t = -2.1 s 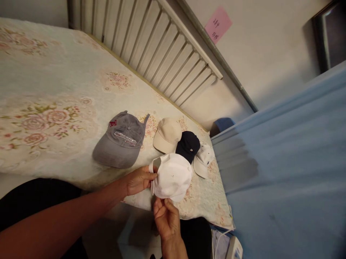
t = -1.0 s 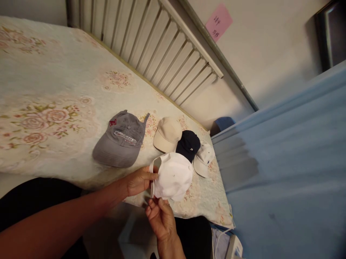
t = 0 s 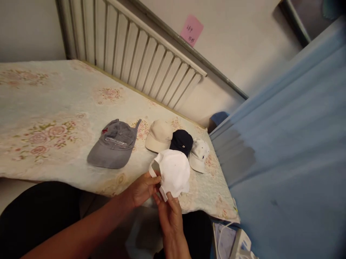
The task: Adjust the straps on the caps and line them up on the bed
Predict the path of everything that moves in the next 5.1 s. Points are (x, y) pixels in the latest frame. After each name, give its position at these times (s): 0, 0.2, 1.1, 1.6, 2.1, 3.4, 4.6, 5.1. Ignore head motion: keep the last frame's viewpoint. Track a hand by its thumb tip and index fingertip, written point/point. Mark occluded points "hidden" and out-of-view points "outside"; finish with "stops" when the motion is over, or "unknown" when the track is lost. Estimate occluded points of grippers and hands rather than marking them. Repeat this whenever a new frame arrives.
white CK cap: (172, 173) (180, 174) (191, 175) (186, 175) (183, 175) (162, 189) (142, 207) (147, 184)
left hand: (163, 178)/(164, 177) (171, 179)/(173, 177) (170, 165)/(178, 160) (158, 163)/(167, 156) (159, 164)/(167, 157) (154, 162)/(162, 155) (159, 182)/(162, 180) (153, 176)/(156, 178)
right hand: (168, 191)/(171, 180) (181, 189)/(180, 178) (212, 193)/(206, 184) (214, 192)/(208, 183) (208, 192)/(203, 185) (158, 210)/(153, 209) (170, 215)/(163, 210) (162, 232)/(155, 216)

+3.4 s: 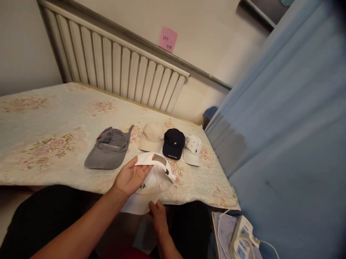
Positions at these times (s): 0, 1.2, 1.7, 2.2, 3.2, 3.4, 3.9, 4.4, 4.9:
white CK cap: (151, 181) (131, 196) (132, 175) (136, 174) (144, 169) (145, 169) (147, 173) (147, 176) (154, 187)
left hand: (139, 157)/(147, 151) (147, 175)/(151, 173) (141, 170)/(141, 169) unknown
right hand: (150, 201)/(147, 202) (154, 199)/(149, 197) (146, 212)/(137, 198) (148, 212)/(141, 196) (158, 204)/(153, 188) (158, 205)/(153, 189) (148, 212)/(148, 194) (165, 206)/(163, 195) (167, 214)/(161, 209)

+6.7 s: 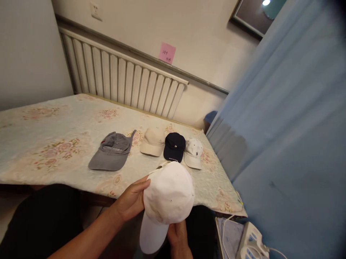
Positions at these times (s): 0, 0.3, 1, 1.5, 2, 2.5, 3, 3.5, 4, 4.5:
white CK cap: (167, 201) (167, 201) (166, 202) (161, 205) (159, 206) (153, 204) (161, 188) (159, 194) (158, 201) (158, 192)
left hand: (152, 181)/(161, 169) (152, 181)/(161, 170) (143, 171)/(158, 169) (148, 174)/(158, 173) (146, 174)/(157, 175) (142, 172)/(151, 172) (148, 183)/(158, 179) (147, 181)/(161, 186) (147, 180)/(163, 189) (148, 176)/(161, 184)

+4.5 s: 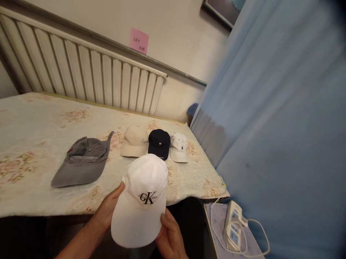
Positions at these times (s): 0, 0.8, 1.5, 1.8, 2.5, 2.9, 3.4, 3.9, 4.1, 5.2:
white CK cap: (142, 198) (177, 162) (175, 163) (175, 164) (176, 167) stops
left hand: (129, 184)/(145, 188) (143, 182)/(144, 184) (142, 182)/(143, 185) (141, 182)/(143, 185) (141, 182)/(143, 185) (141, 182)/(143, 185) (140, 183)/(143, 185) (138, 184)/(143, 185) (130, 188)/(135, 187) (76, 181)/(74, 174)
right hand: (163, 214)/(158, 200) (186, 176)/(187, 168) (185, 173)/(186, 167) (185, 174)/(186, 168) (189, 175)/(190, 170) (191, 177)/(191, 173) (171, 184)/(168, 181) (151, 185)/(146, 184) stops

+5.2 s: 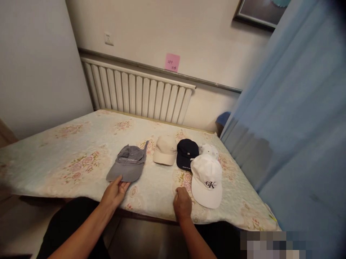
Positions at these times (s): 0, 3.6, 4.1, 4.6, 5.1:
gray cap with red patch: (128, 163) (145, 196) (144, 204) stops
right hand: (180, 194)/(176, 193) (175, 226)/(173, 210) (174, 228)/(170, 214) (174, 229)/(169, 215) (173, 229)/(168, 216)

